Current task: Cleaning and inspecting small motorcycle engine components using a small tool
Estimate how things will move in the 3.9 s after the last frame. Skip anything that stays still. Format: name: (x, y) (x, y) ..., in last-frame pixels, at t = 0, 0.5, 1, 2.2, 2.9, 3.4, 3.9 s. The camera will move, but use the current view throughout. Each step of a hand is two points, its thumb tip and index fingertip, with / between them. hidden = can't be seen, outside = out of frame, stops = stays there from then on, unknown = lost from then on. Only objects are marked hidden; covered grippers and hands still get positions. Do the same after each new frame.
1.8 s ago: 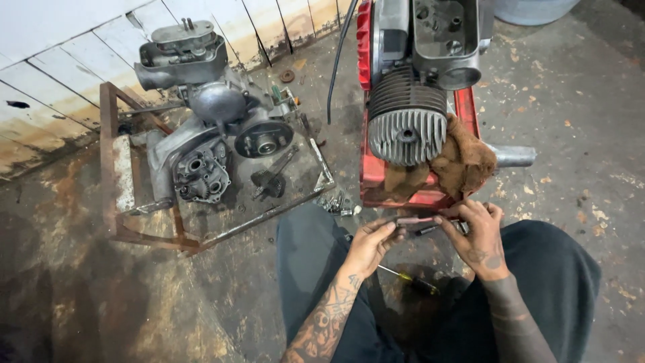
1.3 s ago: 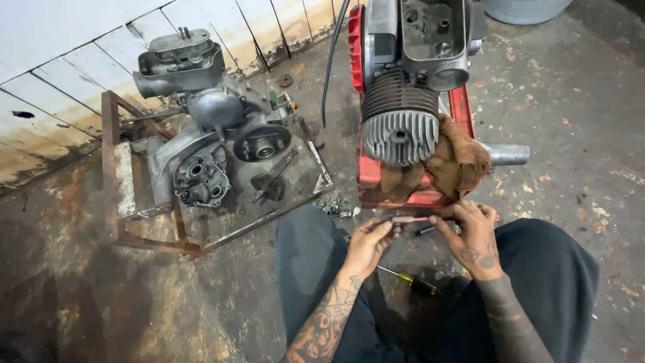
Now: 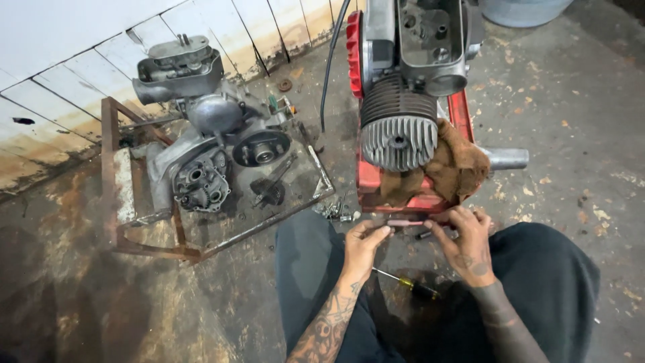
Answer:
pink toothbrush: (425, 223) (424, 224) (446, 213) (426, 228) (483, 203) (471, 198) (463, 197)
small metal engine part: (388, 229) (388, 231) (339, 214) (325, 210) hidden hidden hidden
left hand: (387, 230)/(383, 224) (384, 230)/(382, 224) (331, 216)/(331, 209) (326, 220)/(328, 212) (362, 236)/(362, 226) (385, 227)/(383, 221) (401, 231)/(402, 225)
right hand: (425, 225)/(437, 223) (427, 225)/(437, 221) (450, 217)/(457, 215) (431, 230)/(437, 225) (490, 207)/(495, 205) (475, 198)/(481, 201) (467, 198)/(471, 198)

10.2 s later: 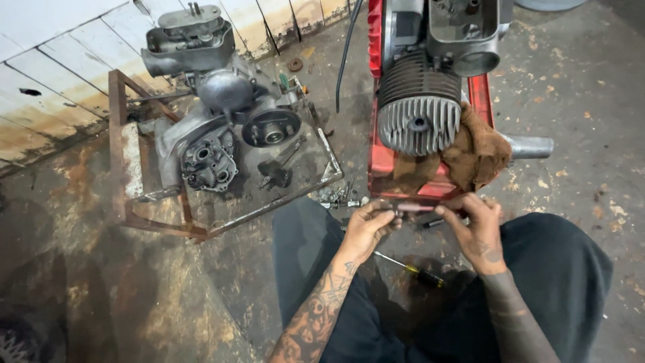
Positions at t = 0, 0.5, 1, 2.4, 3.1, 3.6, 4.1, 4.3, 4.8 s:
pink toothbrush: (434, 209) (438, 204) (438, 208) (441, 205) (457, 198) (443, 203) (432, 201) stops
small metal engine part: (397, 213) (399, 211) (402, 217) (387, 204) (360, 187) (320, 173) (319, 191) (326, 187) (323, 186)
left hand: (390, 215)/(390, 206) (392, 214)/(393, 203) (402, 225)/(396, 206) (389, 214)/(388, 193) (358, 195)/(361, 183) (326, 178)/(324, 177) (324, 190)/(320, 193) (330, 188)/(330, 187) (324, 188)/(325, 186)
right hand: (435, 213)/(443, 210) (438, 209)/(448, 208) (440, 213)/(448, 210) (445, 207)/(451, 208) (461, 203)/(468, 203) (448, 206)/(456, 206) (433, 203)/(441, 202) (429, 203)/(436, 200) (434, 203)/(443, 202)

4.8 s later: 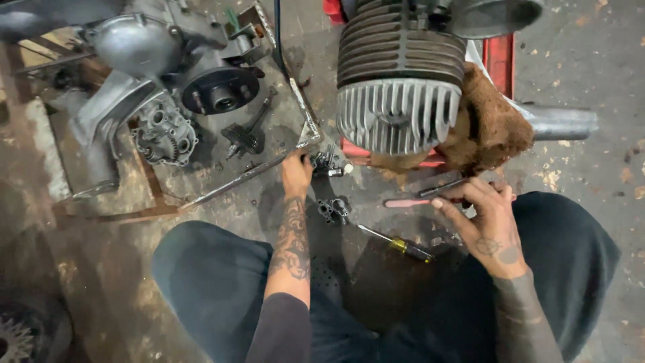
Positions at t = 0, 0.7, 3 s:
pink toothbrush: (431, 202) (606, 224) (597, 355)
left hand: (306, 159)/(307, 156) (309, 202)/(312, 188) (388, 189)/(397, 172)
right hand: (433, 207)/(444, 204) (621, 242)/(611, 237) (636, 362)/outside

